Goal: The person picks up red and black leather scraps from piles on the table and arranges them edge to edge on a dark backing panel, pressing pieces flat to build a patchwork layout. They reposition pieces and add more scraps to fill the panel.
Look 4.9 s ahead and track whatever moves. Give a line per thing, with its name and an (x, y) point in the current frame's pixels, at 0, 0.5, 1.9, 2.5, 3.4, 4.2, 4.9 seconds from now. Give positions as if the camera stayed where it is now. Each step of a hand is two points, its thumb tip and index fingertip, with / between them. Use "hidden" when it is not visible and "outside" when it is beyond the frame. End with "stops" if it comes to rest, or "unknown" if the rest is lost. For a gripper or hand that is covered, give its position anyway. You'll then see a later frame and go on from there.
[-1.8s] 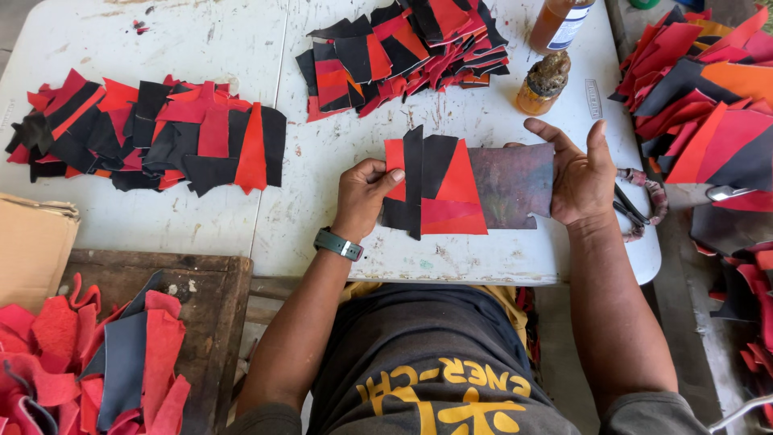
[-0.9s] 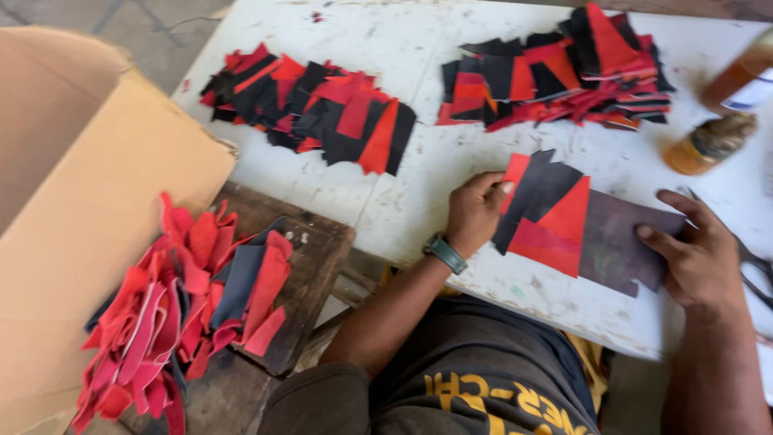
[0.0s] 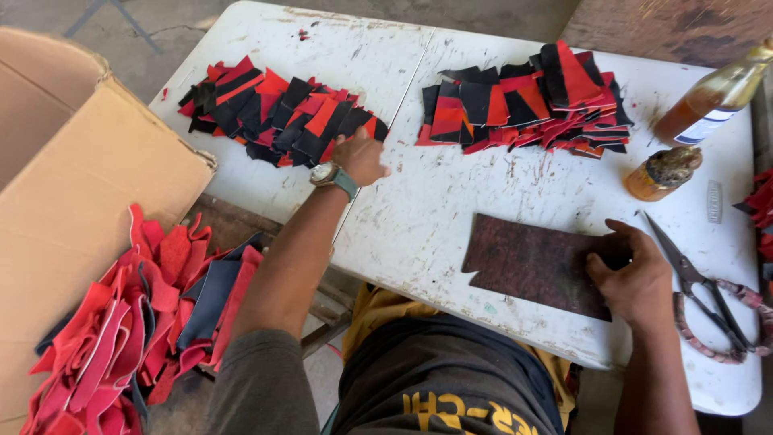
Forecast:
dark brown notched backing panel: (546, 266) (546, 282) (556, 275) stops
wide red and black patchwork piece: (353, 130) (359, 145) stops
small stack of red and black patchwork pieces: (463, 106) (471, 116) (457, 155) (471, 166) (473, 170) (470, 166) (473, 163)
left hand: (389, 171)/(384, 149) (458, 133)/(436, 122) (434, 165)/(424, 149) (447, 173)/(438, 160) (447, 169)/(441, 156) (439, 166)/(440, 163) (437, 157)/(440, 156)
right hand: (592, 258)/(611, 224) (586, 276)/(600, 249) (484, 193)/(510, 160) (497, 197)/(519, 163) (350, 401)/(349, 389) (491, 196)/(517, 156) (505, 185)/(528, 152)

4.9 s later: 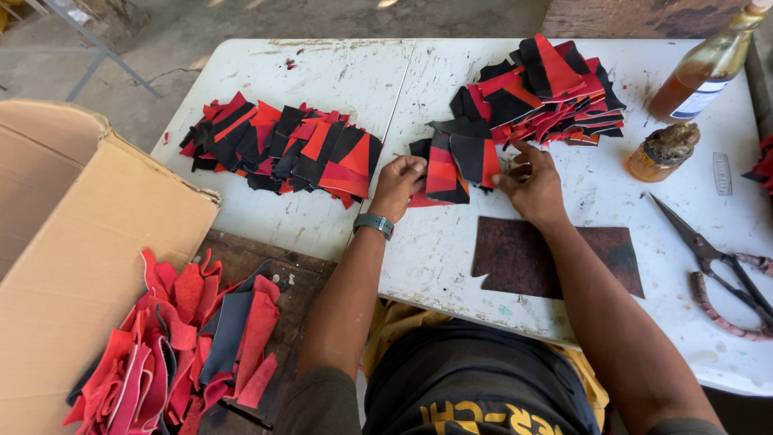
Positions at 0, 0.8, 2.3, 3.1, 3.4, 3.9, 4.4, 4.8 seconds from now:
black patchwork piece with crimson and orange stripes: (547, 66) (552, 68) (469, 51) (554, 83) (541, 190) (524, 219) (528, 210) (518, 213)
narrow red and black leather strip: hidden hidden (483, 40) (551, 87) (527, 183) (516, 208) (475, 203) (472, 209)
left hand: (423, 161)/(426, 161) (544, 97)/(534, 82) (446, 53)/(446, 41) (510, 144)/(514, 126) (517, 199)/(498, 171) (520, 227)/(519, 198) (488, 211)/(490, 196) (479, 222)/(487, 203)
right hand: (494, 180)/(512, 145) (558, 159)/(567, 134) (540, 121)/(568, 87) (575, 102)/(530, 97) (564, 177)/(518, 168) (528, 219)/(518, 195) (538, 206)/(549, 199) (539, 212)/(535, 198)

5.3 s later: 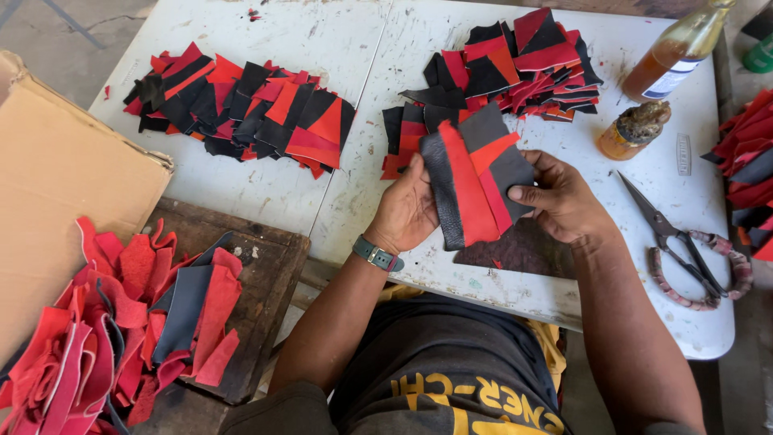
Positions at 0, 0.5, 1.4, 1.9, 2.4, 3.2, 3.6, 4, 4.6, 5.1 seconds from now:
dark brown notched backing panel: (522, 248) (522, 248) (522, 248) (522, 248) (522, 248) (522, 243) (533, 256) (505, 214) stops
black patchwork piece with crimson and orange stripes: (498, 167) (496, 166) (476, 201) (437, 169) (449, 176) (418, 183) (408, 179) (445, 162) (447, 162) (451, 164)
narrow red and black leather strip: (457, 187) (456, 189) (533, 186) (473, 167) (499, 164) (520, 161) stops
left hand: (414, 157)/(457, 159) (386, 148)/(453, 157) (472, 199)/(483, 193) (438, 174)/(447, 155) (458, 192)/(464, 165) (400, 168)/(414, 155) (387, 160)/(406, 155) (432, 178)/(445, 173) (424, 165)/(444, 171) (441, 195)/(452, 183)
right hand: (511, 193)/(508, 163) (516, 198)/(512, 164) (525, 137)/(509, 111) (521, 196)/(523, 148) (493, 185)/(507, 140) (540, 259)/(568, 197) (575, 248)/(566, 235) (539, 195)/(534, 180) stops

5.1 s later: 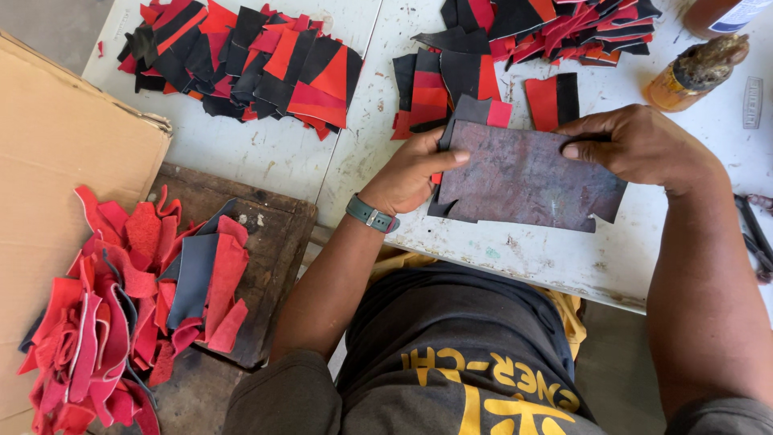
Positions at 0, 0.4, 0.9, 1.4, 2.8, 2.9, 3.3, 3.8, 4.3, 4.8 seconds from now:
dark brown notched backing panel: (531, 176) (532, 177) (523, 186) (509, 185) (529, 163) (531, 171) (533, 165) (527, 160) (533, 159) (543, 153)
black patchwork piece with crimson and orange stripes: (471, 115) (471, 114) (468, 122) (451, 120) (449, 99) (456, 105) (455, 101) (451, 100) (454, 101) (461, 96)
left hand: (459, 151)/(472, 137) (463, 159)/(477, 140) (459, 161)/(470, 145) (441, 157)/(452, 145) (443, 144)/(452, 125) (449, 149)/(457, 132) (449, 147)/(457, 133) (448, 146)/(456, 131) (451, 147)/(459, 132) (459, 141)/(466, 125)
right hand: (567, 155)/(566, 137) (566, 155)/(565, 138) (703, 196)/(725, 176) (646, 152)/(664, 139) unknown

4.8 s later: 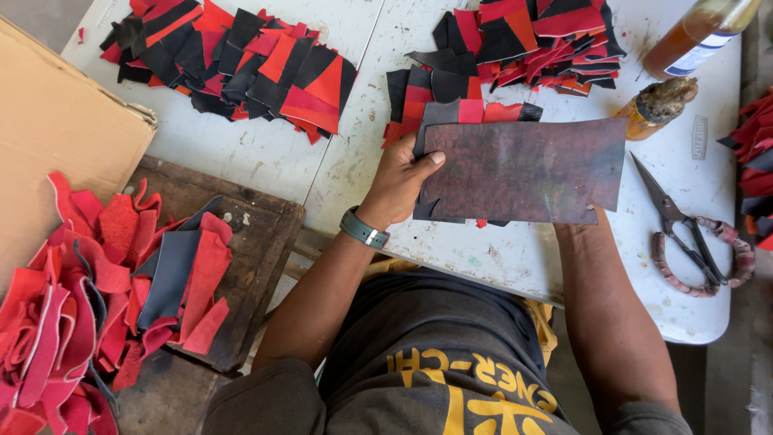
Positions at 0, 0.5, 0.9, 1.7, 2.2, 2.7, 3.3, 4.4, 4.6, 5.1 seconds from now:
dark brown notched backing panel: (523, 170) (523, 172) (523, 169) (517, 151) (524, 157) (529, 161) (529, 170) stops
black patchwork piece with crimson and orange stripes: (447, 114) (448, 113) (448, 111) (430, 99) (447, 103) (450, 104) stops
narrow red and black leather strip: hidden hidden hidden hidden (494, 220) (493, 221) (519, 113) (491, 225) stops
left hand: (443, 156)/(450, 142) (442, 157)/(450, 144) (443, 154)/(451, 139) (430, 147)/(437, 129) (444, 148)/(450, 132) (448, 149)/(454, 135) stops

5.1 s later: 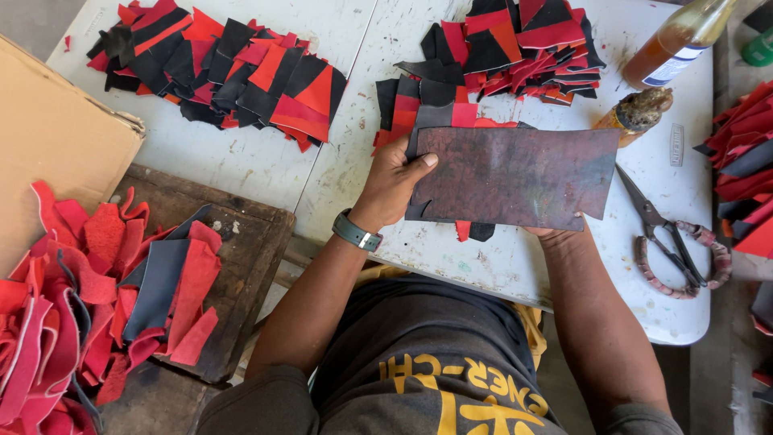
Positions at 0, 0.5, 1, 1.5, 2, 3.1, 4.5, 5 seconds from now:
dark brown notched backing panel: (516, 176) (514, 177) (523, 212) (540, 259) stops
black patchwork piece with crimson and orange stripes: (441, 117) (442, 116) (408, 175) (416, 164) (423, 135) (432, 170) (449, 191) (442, 185)
narrow red and black leather strip: (473, 230) (477, 233) (452, 157) (467, 167) (480, 150) (481, 190) (486, 227) (481, 210)
left hand: (435, 159)/(443, 146) (437, 158)/(443, 143) (418, 169)/(415, 151) (426, 158)/(432, 132) (443, 140)/(450, 101) (458, 157)/(464, 133) (468, 159)/(466, 146) (469, 156)/(464, 138)
right hand: (542, 150)/(504, 138) (539, 151)/(502, 138) (568, 190)/(569, 159) (486, 175)/(507, 106) (467, 141)/(464, 98) (466, 175)/(470, 143) (496, 184)/(497, 176) (483, 163)/(491, 147)

